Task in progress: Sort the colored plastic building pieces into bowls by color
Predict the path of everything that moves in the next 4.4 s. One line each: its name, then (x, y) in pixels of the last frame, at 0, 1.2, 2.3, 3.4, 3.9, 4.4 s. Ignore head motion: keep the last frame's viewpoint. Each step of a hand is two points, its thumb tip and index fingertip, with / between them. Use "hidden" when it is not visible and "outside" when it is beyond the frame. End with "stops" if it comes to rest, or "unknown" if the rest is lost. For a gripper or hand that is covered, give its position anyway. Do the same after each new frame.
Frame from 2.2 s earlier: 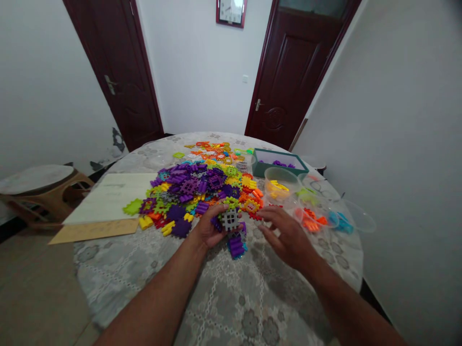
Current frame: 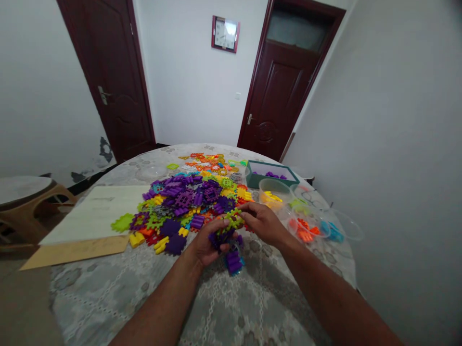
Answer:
lime green lattice piece: (233, 220) (228, 225) (228, 227) (243, 219) (306, 186) hidden
left hand: (230, 223)/(234, 217) (228, 218)/(234, 218) (229, 215)/(237, 223) (228, 216)/(238, 223) (223, 213)/(232, 219) (224, 209)/(230, 218)
right hand: (241, 215)/(236, 213) (274, 205)/(269, 200) (316, 186)/(313, 185) (254, 219)/(252, 218) (312, 187)/(310, 184) (246, 236)/(236, 227)

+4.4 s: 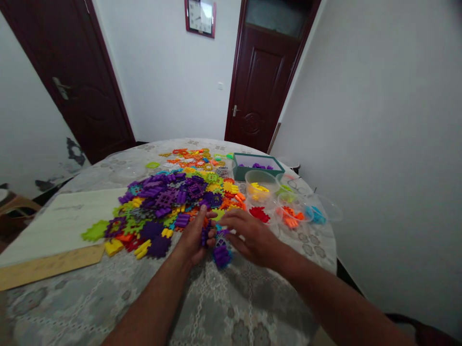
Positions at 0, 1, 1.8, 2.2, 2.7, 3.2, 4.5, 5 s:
handful of mostly purple pieces: (206, 234) (201, 228) (203, 224) hidden hidden hidden hidden hidden
orange gear piece: (206, 223) (197, 223) (198, 223) (199, 224) (202, 224) (212, 222) (299, 200) hidden
left hand: (208, 206)/(215, 215) (199, 210)/(207, 211) (199, 210)/(208, 207) (200, 209)/(207, 207) (195, 204)/(208, 211) (203, 205)/(207, 210) (209, 206)/(210, 212) (224, 219)/(219, 216)
right hand: (230, 231)/(219, 223) (259, 163)/(256, 161) (214, 238)/(206, 232) (248, 180)/(244, 179) (224, 217)/(218, 214) (222, 220)/(216, 213) (308, 202)/(308, 197) (283, 218)/(276, 214)

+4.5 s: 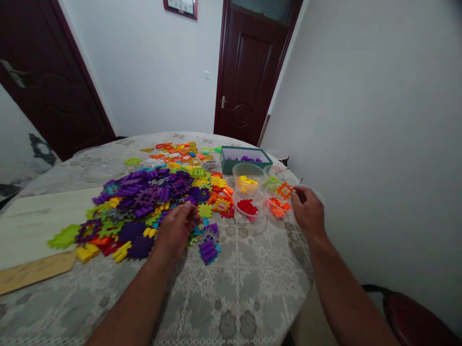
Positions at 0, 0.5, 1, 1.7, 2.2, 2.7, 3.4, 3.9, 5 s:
purple ridged block: (209, 251) (209, 251) (211, 249) hidden hidden hidden hidden hidden (194, 235)
handful of mixed colored pieces: hidden hidden hidden (203, 237) (195, 228) (196, 232) (198, 238) (199, 228) (199, 223)
left hand: (192, 203)/(194, 209) (209, 215)/(204, 212) (218, 262)/(213, 224) (204, 247)/(203, 218) (188, 233)/(185, 215) (206, 250)/(189, 218) (201, 249)/(199, 218) (204, 244)/(202, 217) (196, 208)/(206, 204)
right hand: (293, 193)/(293, 188) (268, 210)/(262, 207) (238, 244)/(227, 235) (203, 212)/(204, 198) (204, 201)/(211, 201) (197, 206)/(202, 210) (201, 218)/(197, 212) (207, 212)/(208, 196) (203, 216)/(205, 194)

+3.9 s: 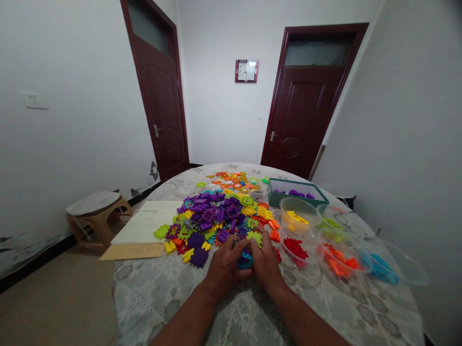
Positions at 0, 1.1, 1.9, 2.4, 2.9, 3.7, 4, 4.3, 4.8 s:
purple ridged block: hidden (243, 258) (239, 257) (239, 253) (241, 255) (243, 256) (241, 253) (237, 248) (238, 250)
lime green gear piece: (254, 238) (254, 235) (259, 231) (260, 227) (260, 226) (263, 224) (269, 222) (278, 222) hidden
yellow gear piece: hidden hidden (252, 249) (251, 239) (252, 236) (254, 242) (253, 240) (247, 237) (249, 238)
left hand: (250, 271)/(250, 242) (246, 231)/(255, 230) (246, 232)/(252, 228) (244, 226)/(253, 225) (248, 233)/(247, 223) (247, 231)/(250, 225) (244, 229)/(247, 224) (240, 228)/(241, 223) (240, 226)/(242, 224)
right hand: (255, 239)/(257, 223) (252, 241)/(256, 221) (259, 235)/(264, 219) (266, 230)/(266, 218) (264, 232)/(264, 220) (265, 230)/(262, 225) (270, 227)/(267, 224) (284, 225)/(281, 229) (343, 211)/(339, 204)

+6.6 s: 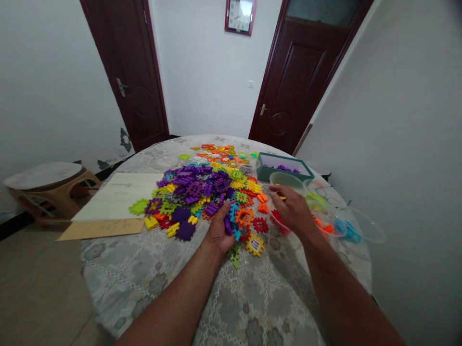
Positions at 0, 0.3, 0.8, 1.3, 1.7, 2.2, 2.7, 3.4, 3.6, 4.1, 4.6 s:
orange lattice pieces: (245, 217) (245, 215) (247, 221) (254, 219) (315, 195) (322, 220) stops
blue lattice piece: (233, 212) (234, 214) (238, 213) (237, 215) (238, 218) (237, 218) (235, 213) (242, 223) (247, 223) (329, 187) (357, 206)
right hand: (272, 193)/(269, 189) (244, 217)/(244, 212) (252, 220)/(249, 217) (256, 217)/(254, 215) (321, 198)/(319, 192) (328, 206)/(323, 196) (239, 243)/(232, 238) (247, 226)/(242, 217) (252, 224)/(247, 220) (337, 195)/(334, 192) (364, 214)/(361, 212)

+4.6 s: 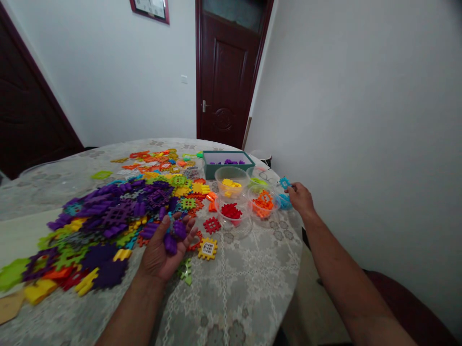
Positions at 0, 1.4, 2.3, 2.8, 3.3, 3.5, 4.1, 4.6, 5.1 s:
purple ridged block: (170, 244) (179, 247) (180, 245) (180, 246) (183, 249) (182, 246) (170, 237) (173, 244) (207, 166)
handful of mixed colored pieces: (175, 235) (182, 239) (182, 242) (181, 243) (184, 247) hidden hidden hidden hidden
blue square frame piece: hidden (185, 228) (249, 184) hidden hidden hidden hidden hidden hidden
small gray piece: hidden hidden hidden (181, 222) (185, 220) (187, 192) hidden hidden hidden
left hand: (173, 219)/(179, 215) (176, 217)/(185, 224) (186, 222)/(182, 222) (181, 219)/(182, 227) (187, 221)/(189, 227) (182, 220)/(186, 230) (161, 219)/(170, 222) (169, 225)/(173, 219) (178, 225)/(182, 223)
right hand: (290, 188)/(288, 187) (194, 232)/(190, 225) (257, 187)/(257, 185) (287, 193)/(288, 193) (189, 220)/(187, 217) (191, 194)/(190, 193) (173, 203)/(167, 203) (172, 254)/(156, 249) (206, 161)/(207, 166)

